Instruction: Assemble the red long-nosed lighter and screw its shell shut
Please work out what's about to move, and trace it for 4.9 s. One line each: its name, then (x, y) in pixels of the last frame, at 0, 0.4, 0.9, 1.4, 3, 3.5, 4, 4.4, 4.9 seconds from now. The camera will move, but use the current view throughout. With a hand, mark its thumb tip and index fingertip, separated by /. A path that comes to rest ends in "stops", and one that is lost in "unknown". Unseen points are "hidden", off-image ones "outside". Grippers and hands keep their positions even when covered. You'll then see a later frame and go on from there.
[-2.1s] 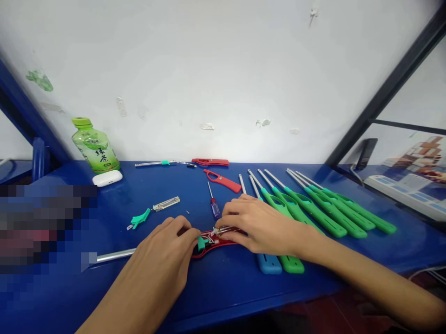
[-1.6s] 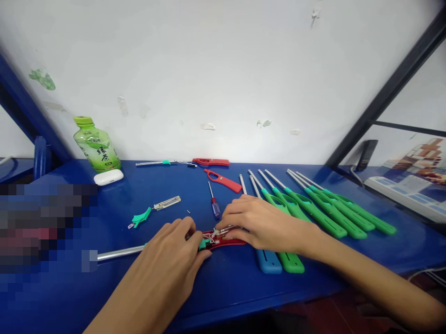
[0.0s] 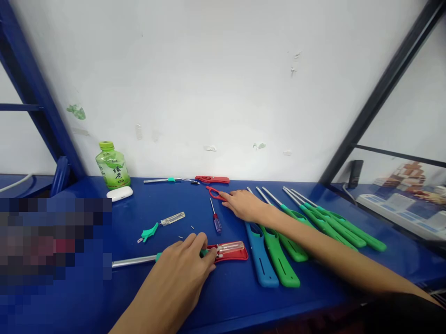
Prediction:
red long-nosed lighter: (209, 253) (208, 254) (200, 254) (200, 254) (199, 259) (197, 260) (198, 248) (204, 236) (204, 235)
red lighter shell cover: (220, 195) (220, 199) (223, 206) (215, 222) (214, 251) (211, 254) (215, 244) (219, 233) (214, 233)
left hand: (204, 260)/(213, 258) (203, 249)/(207, 242) (178, 225)/(182, 225) (184, 224)/(190, 208) (179, 247)/(185, 257) (171, 252)/(180, 244) (172, 243)/(176, 240) (173, 235)/(193, 227) (173, 236)/(197, 229)
right hand: (224, 208)/(222, 198) (226, 203)/(220, 194) (225, 215)/(230, 210) (222, 231)/(215, 221) (214, 266)/(208, 247) (213, 267)/(211, 241) (213, 258)/(217, 243) (223, 239)/(216, 232) (225, 230)/(232, 253)

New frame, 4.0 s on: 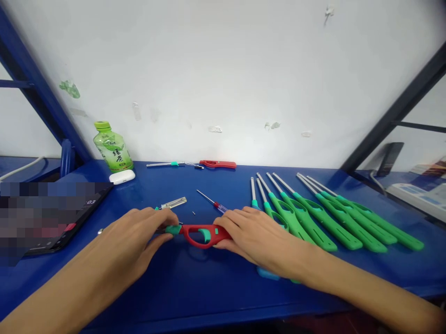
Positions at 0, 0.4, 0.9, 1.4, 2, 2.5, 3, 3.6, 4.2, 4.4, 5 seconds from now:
red long-nosed lighter: (198, 236) (203, 224) (202, 224) (191, 216) (188, 236) (179, 241) (175, 247) stops
red lighter shell cover: (215, 233) (219, 222) (212, 223) (208, 212) (207, 230) (197, 242) hidden hidden hidden hidden hidden
small purple-handled screwdriver: (215, 204) (215, 204) (215, 204) (215, 204) (215, 204) (215, 204) (215, 204) (220, 213) (224, 206) (228, 202) (227, 202)
tiny screw: (181, 223) (181, 223) (181, 223) (181, 223) (181, 223) (181, 223) (181, 223) (184, 219) (186, 216) (188, 215) (192, 214)
left hand: (169, 230)/(174, 226) (168, 222)/(191, 214) (169, 223)/(194, 217) (173, 224)/(184, 209) (178, 233)/(181, 237) (167, 241)/(164, 245) unknown
right hand: (213, 247)/(218, 230) (224, 229)/(217, 220) (225, 220)/(233, 244) (227, 218)/(216, 214) (215, 239)/(209, 229) (217, 247)/(207, 232) (216, 239)/(206, 230) (228, 217)/(221, 215) (237, 199)/(226, 200) (242, 194)/(230, 193) (241, 194)/(230, 193)

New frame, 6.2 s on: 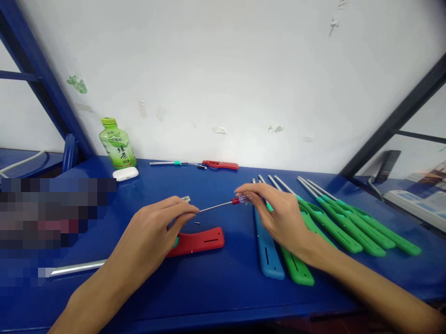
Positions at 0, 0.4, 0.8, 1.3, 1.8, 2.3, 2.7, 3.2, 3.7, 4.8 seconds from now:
red long-nosed lighter: (183, 244) (183, 244) (183, 244) (183, 244) (183, 244) (155, 250) stops
small purple-handled screwdriver: (233, 200) (236, 201) (238, 200) (243, 200) (248, 211) (237, 216) (235, 211) (231, 210) (224, 204) (225, 209)
tiny screw: (198, 212) (199, 212) (200, 212) (204, 214) (220, 229) hidden hidden hidden hidden hidden
left hand: (191, 211)/(199, 215) (189, 212)/(199, 216) (195, 211)/(202, 214) (201, 214)/(207, 213) (212, 229)/(226, 218) (214, 231)/(226, 231) (213, 233)/(228, 225) (215, 241)/(221, 233) stops
right hand: (248, 194)/(236, 191) (249, 192)/(238, 189) (253, 192)/(240, 188) (255, 194)/(257, 185) (250, 215)/(259, 180) (240, 219)/(233, 199) (239, 212)/(230, 192) (237, 208)/(224, 191) (226, 195)/(208, 182) (225, 200)/(207, 186)

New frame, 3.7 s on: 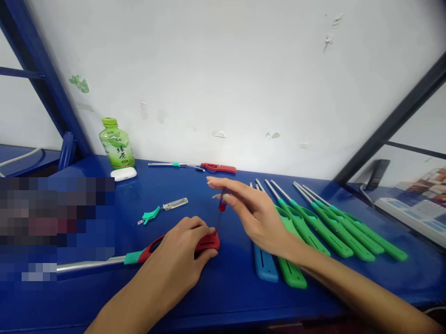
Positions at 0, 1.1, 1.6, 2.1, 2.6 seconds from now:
red long-nosed lighter: (152, 250) (152, 249) (152, 250) (158, 253) (158, 258)
left hand: (211, 246)/(216, 235) (211, 247)/(217, 235) (212, 246)/(217, 232) (213, 253)/(216, 242) (207, 254)/(217, 235)
right hand: (224, 198)/(207, 185) (223, 203)/(206, 189) (223, 206)/(216, 197) (227, 209)/(209, 187) (227, 204)/(214, 190)

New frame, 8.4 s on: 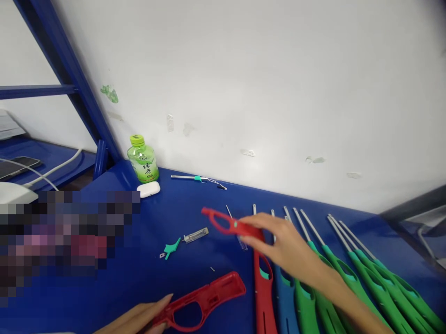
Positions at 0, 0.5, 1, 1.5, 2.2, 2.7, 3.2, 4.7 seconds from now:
red lighter shell cover: (234, 225) (244, 201) (237, 197) (237, 199) (241, 202) stops
metal nozzle tube with green collar and wires: (197, 178) (197, 178) (197, 178) (197, 178) (195, 175) (187, 300) (161, 323) (159, 315)
right hand: (243, 237)/(238, 224) (247, 207)/(249, 201) (233, 213)/(236, 212) (238, 207)/(235, 198) (208, 188)/(205, 179) (214, 296)/(192, 273) (217, 307)/(199, 301) (230, 301)/(218, 302)

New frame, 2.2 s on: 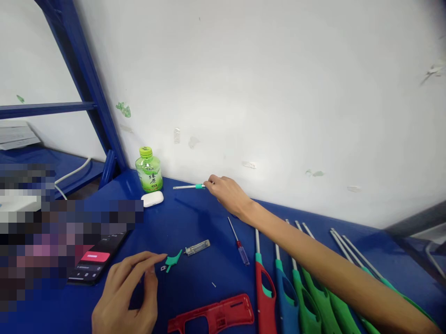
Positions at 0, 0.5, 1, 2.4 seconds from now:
metal nozzle tube with green collar and wires: (199, 186) (191, 315) outside (159, 333)
left hand: (152, 267)/(163, 257) (178, 323)/(196, 298) outside/(161, 333) outside
right hand: (210, 199)/(208, 190) (218, 311)/(197, 286) (219, 327)/(200, 320) (233, 320)/(220, 322)

